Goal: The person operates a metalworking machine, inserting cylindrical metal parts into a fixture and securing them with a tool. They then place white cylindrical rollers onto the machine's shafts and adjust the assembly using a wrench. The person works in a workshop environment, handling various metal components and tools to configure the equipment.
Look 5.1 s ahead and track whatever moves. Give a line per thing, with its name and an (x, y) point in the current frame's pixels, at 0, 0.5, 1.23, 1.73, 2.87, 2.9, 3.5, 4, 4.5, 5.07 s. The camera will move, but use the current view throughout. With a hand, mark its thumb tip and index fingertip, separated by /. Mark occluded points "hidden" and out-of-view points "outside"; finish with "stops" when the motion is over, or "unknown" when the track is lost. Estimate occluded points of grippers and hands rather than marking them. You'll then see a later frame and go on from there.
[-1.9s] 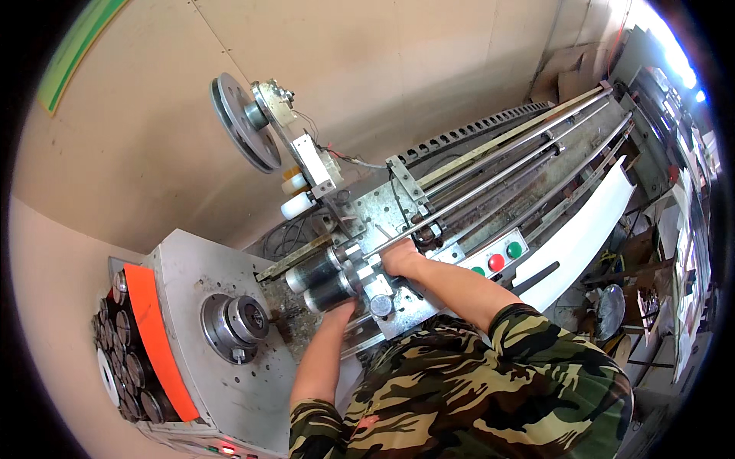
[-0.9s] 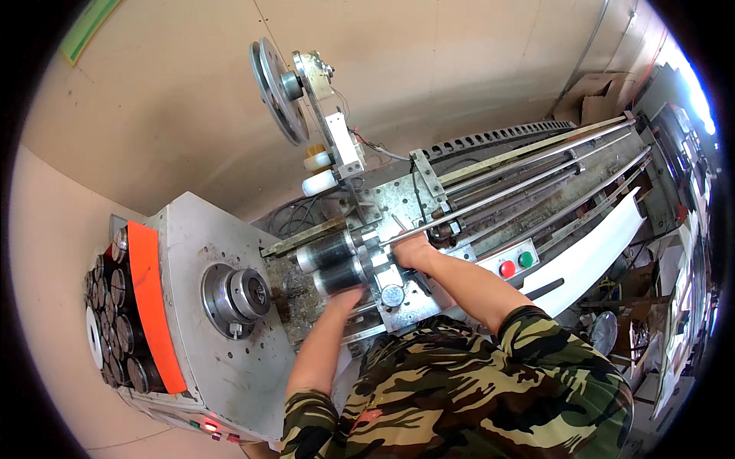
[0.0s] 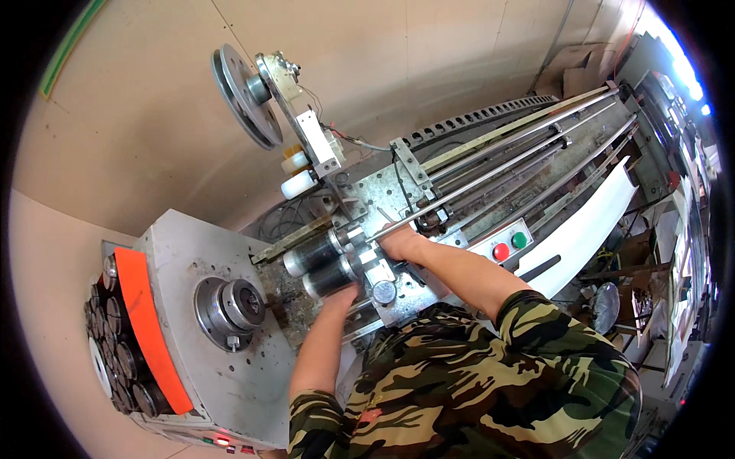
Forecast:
left hand: (349, 265)/(349, 255) (348, 261)/(349, 254) (348, 265)/(347, 255) (362, 244)/(357, 233) (352, 300)/(344, 293) (352, 302)/(344, 296) (352, 311)/(343, 306) (348, 313)/(341, 309) (347, 307)/(343, 304) (290, 287)/(303, 279)
right hand: (389, 246)/(388, 243) (392, 249)/(389, 247) (390, 256)/(387, 241) (397, 252)/(394, 246) (390, 253)/(389, 245) (390, 252)/(389, 246) (392, 246)/(392, 245) (393, 252)/(386, 249) (388, 239)/(386, 232) (433, 246)/(432, 237)

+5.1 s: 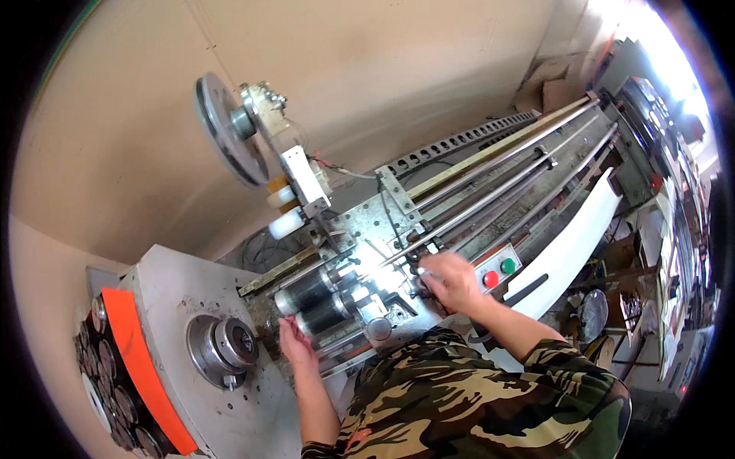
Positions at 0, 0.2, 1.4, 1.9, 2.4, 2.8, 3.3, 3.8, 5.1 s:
metal twin-roller assembly: (325, 304) (325, 306) (322, 302) (352, 376) (480, 431) (531, 442) outside (551, 419) (565, 373)
left hand: (281, 321)/(293, 313) (270, 310)/(285, 296) (279, 289)/(301, 280) (300, 362)/(324, 347) (454, 408)/(460, 406) (537, 418)/(531, 413) (482, 340)/(474, 339) (561, 387)/(560, 381) (566, 378)/(567, 372)
right hand: (424, 279)/(423, 270) (429, 236)/(427, 228) (337, 262)/(344, 270) (360, 332)/(369, 332) (498, 405)/(481, 404) (540, 441)/(523, 443) outside (558, 425)/(551, 429) (560, 353)/(549, 357)

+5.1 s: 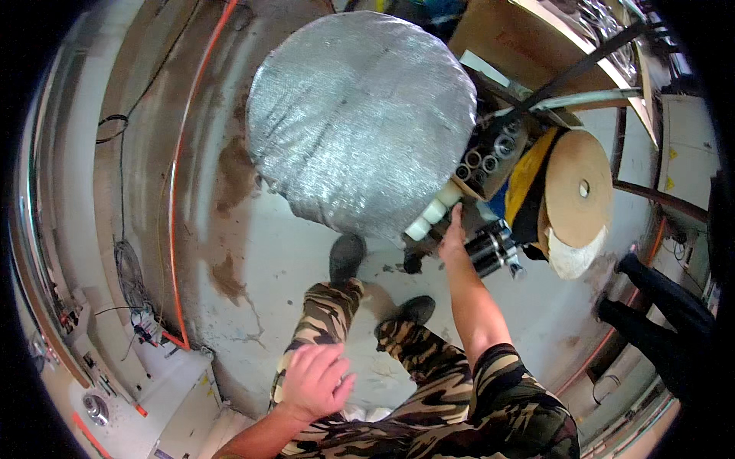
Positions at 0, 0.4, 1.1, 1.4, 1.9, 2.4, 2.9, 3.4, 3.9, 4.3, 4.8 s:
white triple-roller assembly: (434, 216) (419, 244) outside outside (110, 442) (76, 383) (73, 364) (67, 369) (68, 360) stops
left hand: (352, 376)/(346, 363) (347, 380)/(339, 370) outside outside/(210, 457) (120, 451)/(118, 438) (81, 393)/(83, 383) (75, 370)/(80, 360) (103, 375)/(104, 370) (105, 365)/(104, 362) stops
right hand: (463, 207)/(451, 217) (456, 234)/(448, 244) outside outside (93, 419)/(98, 409) (65, 358)/(72, 351) (65, 343)/(70, 330) (81, 386)/(65, 371) (82, 370)/(72, 362) stops

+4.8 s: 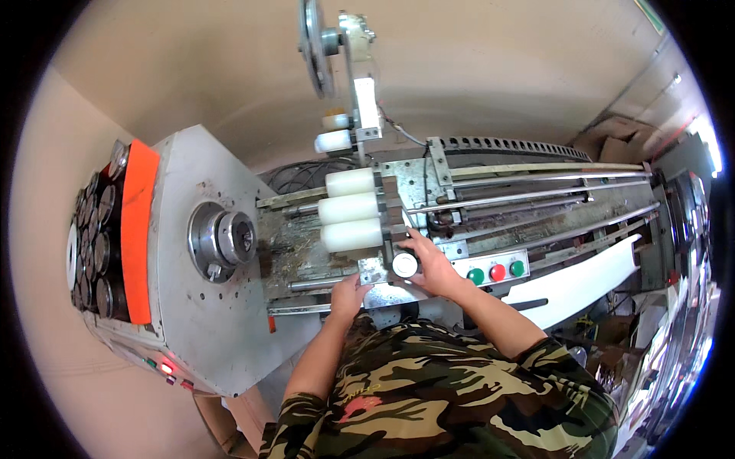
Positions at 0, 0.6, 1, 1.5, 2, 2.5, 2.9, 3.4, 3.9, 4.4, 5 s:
small dark bolt: hidden hidden (355, 291) (375, 296) (397, 300) (400, 293) (403, 287) (406, 279) (403, 281) stops
left hand: (371, 287)/(361, 280) (368, 287)/(357, 279) (367, 294)/(355, 279) (366, 301)/(358, 288) (394, 306)/(393, 296) (364, 296)/(365, 286) (354, 287)/(354, 279) (359, 281)/(361, 274) stops
right hand: (406, 276)/(405, 246) (422, 299)/(421, 294) (422, 272)/(424, 265) (417, 271)/(417, 263) (401, 301)/(402, 299) (425, 275)/(426, 271) (422, 272)/(424, 271) (407, 271)/(410, 275) (408, 277)/(409, 276) (401, 282)/(406, 279) (401, 280)/(408, 277)

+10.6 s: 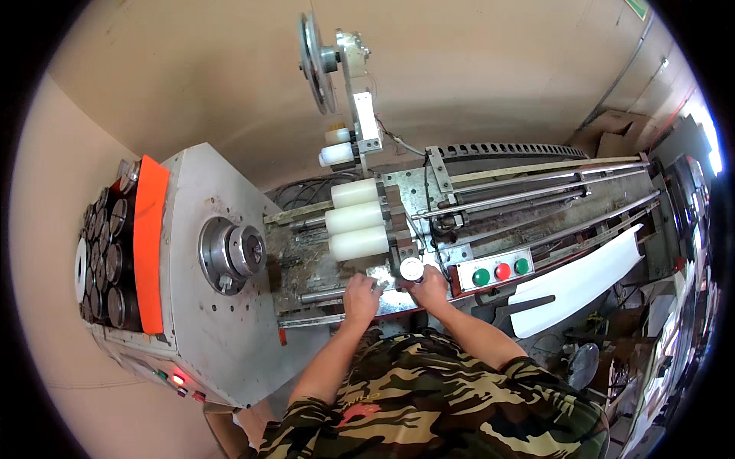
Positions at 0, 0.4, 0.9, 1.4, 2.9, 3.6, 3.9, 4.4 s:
left hand: (378, 289)/(377, 282) (379, 290)/(377, 284) (377, 288)/(375, 282) (378, 288)/(377, 283) (376, 291)/(376, 284) (376, 244)/(382, 234) (373, 243)/(377, 231) (330, 268)/(321, 258)
right hand: (404, 284)/(416, 276) (407, 285)/(414, 275) (404, 287)/(413, 277) (402, 284)/(417, 279) (405, 284)/(420, 280) (447, 278)/(446, 268) (439, 255)/(436, 248) (406, 243)/(403, 238)

